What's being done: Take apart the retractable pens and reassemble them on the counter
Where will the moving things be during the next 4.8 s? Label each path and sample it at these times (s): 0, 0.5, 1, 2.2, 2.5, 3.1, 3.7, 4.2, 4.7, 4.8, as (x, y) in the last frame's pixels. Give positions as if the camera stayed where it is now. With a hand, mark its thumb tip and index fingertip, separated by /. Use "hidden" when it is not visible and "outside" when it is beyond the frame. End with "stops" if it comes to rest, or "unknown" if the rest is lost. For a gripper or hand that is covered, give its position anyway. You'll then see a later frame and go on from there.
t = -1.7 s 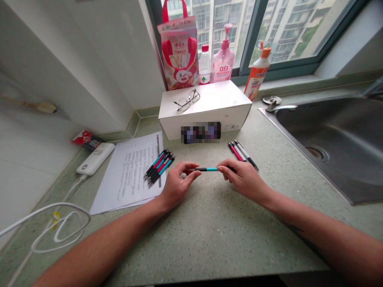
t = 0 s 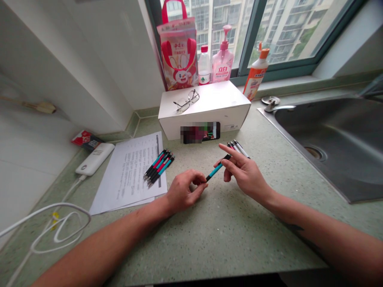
teal retractable pen: (217, 169) (219, 167) (249, 148) (250, 154) stops
teal pen barrel: (165, 166) (165, 166) (165, 166) (194, 172) (196, 175) (211, 171) (214, 174) stops
black pen grip section: (154, 179) (154, 179) (154, 179) hidden hidden (196, 171) (199, 173) stops
left hand: (205, 185)/(204, 184) (206, 184)/(204, 182) (203, 181)/(205, 175) (189, 173)/(192, 172) (189, 179)/(192, 178) (199, 175)/(201, 172) stops
right hand: (222, 160)/(218, 146) (216, 167)/(214, 149) (245, 146)/(245, 142) (233, 153)/(231, 151) (219, 167)/(216, 168) (215, 173)/(212, 174) (214, 172)/(214, 179) (213, 175)/(213, 175) (213, 175)/(210, 171) (213, 174)/(211, 177)

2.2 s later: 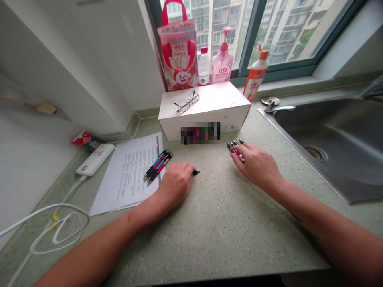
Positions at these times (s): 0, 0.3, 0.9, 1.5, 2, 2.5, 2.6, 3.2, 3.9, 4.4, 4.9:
teal pen barrel: (194, 173) (196, 176) (211, 171) (214, 174) (216, 173) (217, 174) (215, 175) (221, 171) (221, 161) (218, 164) (214, 174)
thin white ink refill: hidden hidden hidden hidden hidden hidden hidden (207, 172) (204, 163) (205, 168) (205, 168)
left hand: (189, 173)/(192, 173) (189, 179)/(192, 178) (199, 175)/(201, 172) (201, 174)/(199, 174) (200, 175)/(199, 174) (201, 176)/(200, 174) (201, 176)/(200, 174) (197, 172)/(196, 178) (194, 169)/(196, 167) (196, 171)/(199, 169) (200, 175)/(204, 173)
right hand: (233, 154)/(231, 151) (219, 168)/(216, 168) (215, 173)/(212, 174) (214, 173)/(215, 179) (213, 175)/(213, 176) (213, 176)/(210, 172) (213, 175)/(211, 178) (216, 173)/(216, 172) (223, 162)/(224, 160) (222, 166)/(219, 163) (216, 176)/(214, 176)

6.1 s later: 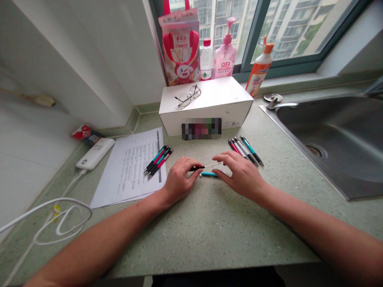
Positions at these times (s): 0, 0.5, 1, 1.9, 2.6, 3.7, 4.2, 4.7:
black pen grip section: (196, 168) (192, 160) (191, 165) (197, 173) (199, 171) (207, 169) stops
thin white ink refill: (212, 165) (211, 158) (211, 163) (210, 181) stops
left hand: (201, 170)/(202, 168) (191, 163)/(197, 161) (197, 166)/(197, 166) (203, 175)/(203, 174) (201, 174)/(206, 170) (202, 171)/(202, 173) (202, 172)/(202, 172) (203, 174)/(204, 174)
right hand: (214, 169)/(212, 162) (223, 159)/(221, 161) (220, 163)/(218, 165) (219, 178)/(218, 179) (218, 174)/(219, 175) (215, 169)/(218, 176) (210, 176)/(210, 170) (211, 174)/(211, 175)

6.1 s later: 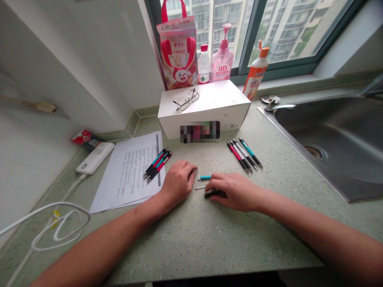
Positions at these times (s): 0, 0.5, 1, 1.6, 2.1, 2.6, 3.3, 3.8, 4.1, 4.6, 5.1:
teal pen barrel: (206, 178) (206, 178) (206, 178) (206, 178) (206, 178) (206, 178) (206, 178) (213, 178) (216, 175) stops
black pen grip section: (212, 194) (214, 177) (213, 176) (212, 178) (212, 177) (209, 177) (215, 191) stops
thin white ink refill: (202, 187) (202, 187) (202, 187) (202, 187) (202, 187) (202, 187) (213, 186) (212, 185) (214, 183) stops
left hand: (195, 172)/(197, 172) (203, 179)/(205, 179) (204, 180)/(205, 179) (202, 179)/(204, 178) (202, 179)/(204, 178) (203, 178)/(203, 177) (211, 192)/(210, 191) (208, 183)/(208, 183) (206, 181)/(205, 182) (203, 182)/(202, 182) (203, 181)/(202, 183)
right hand: (214, 197)/(208, 193) (212, 179)/(212, 178) (211, 179)/(211, 179) (210, 181)/(208, 175) (211, 180)/(211, 177) (211, 178)/(209, 178) (215, 181)/(216, 182) (220, 181)/(222, 184) (226, 178)/(228, 181) (229, 176)/(230, 179) (226, 176)/(228, 179)

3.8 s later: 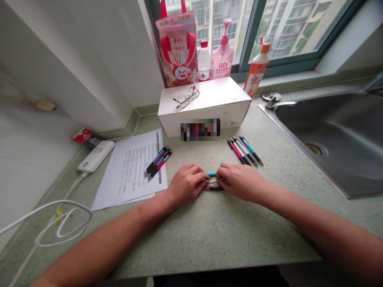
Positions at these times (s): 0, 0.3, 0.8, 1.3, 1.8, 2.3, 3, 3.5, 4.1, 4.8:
teal pen barrel: (214, 175) (216, 173) (217, 173) (216, 172) (217, 172) (213, 173) (215, 172) (211, 171) (212, 172) (223, 159)
left hand: (208, 181)/(208, 180) (206, 179)/(205, 179) (203, 179)/(202, 180) (203, 179)/(202, 180) (201, 179)/(201, 180) (202, 175)/(201, 177) (197, 172)/(197, 174) (198, 171)/(199, 173) (204, 173)/(200, 171) (204, 178)/(202, 177)
right hand: (220, 178)/(222, 181) (226, 175)/(228, 178) (229, 173)/(230, 176) (226, 174)/(228, 177) (227, 173)/(229, 177) (219, 173)/(222, 176) (219, 171)/(220, 171) (218, 171)/(218, 172) (215, 173)/(211, 172) (222, 163)/(219, 163)

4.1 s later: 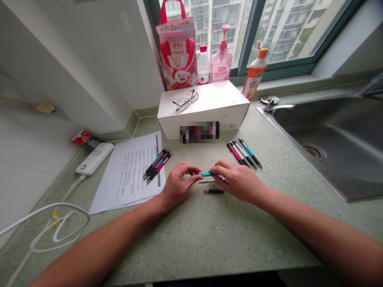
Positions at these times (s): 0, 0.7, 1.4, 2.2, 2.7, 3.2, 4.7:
teal pen barrel: (211, 175) (222, 162) (226, 156) (224, 157) (213, 167) (218, 167) (217, 169)
black pen grip section: (215, 191) (215, 191) (215, 191) (215, 191) (215, 191) (216, 194) (202, 170)
thin white ink refill: (210, 181) (214, 180) (213, 175) (207, 160) (203, 168) (207, 166) hidden
left hand: (203, 176)/(199, 174) (204, 181)/(201, 180) (199, 174)/(199, 176) (191, 166)/(195, 165) (197, 173)/(195, 160) (211, 192)/(211, 188) (198, 172)/(200, 170)
right hand: (215, 176)/(210, 175) (222, 166)/(218, 166) (227, 159)/(218, 154) (226, 160)/(217, 156) (218, 172)/(206, 166) (217, 169)/(211, 166) (217, 171)/(210, 169)

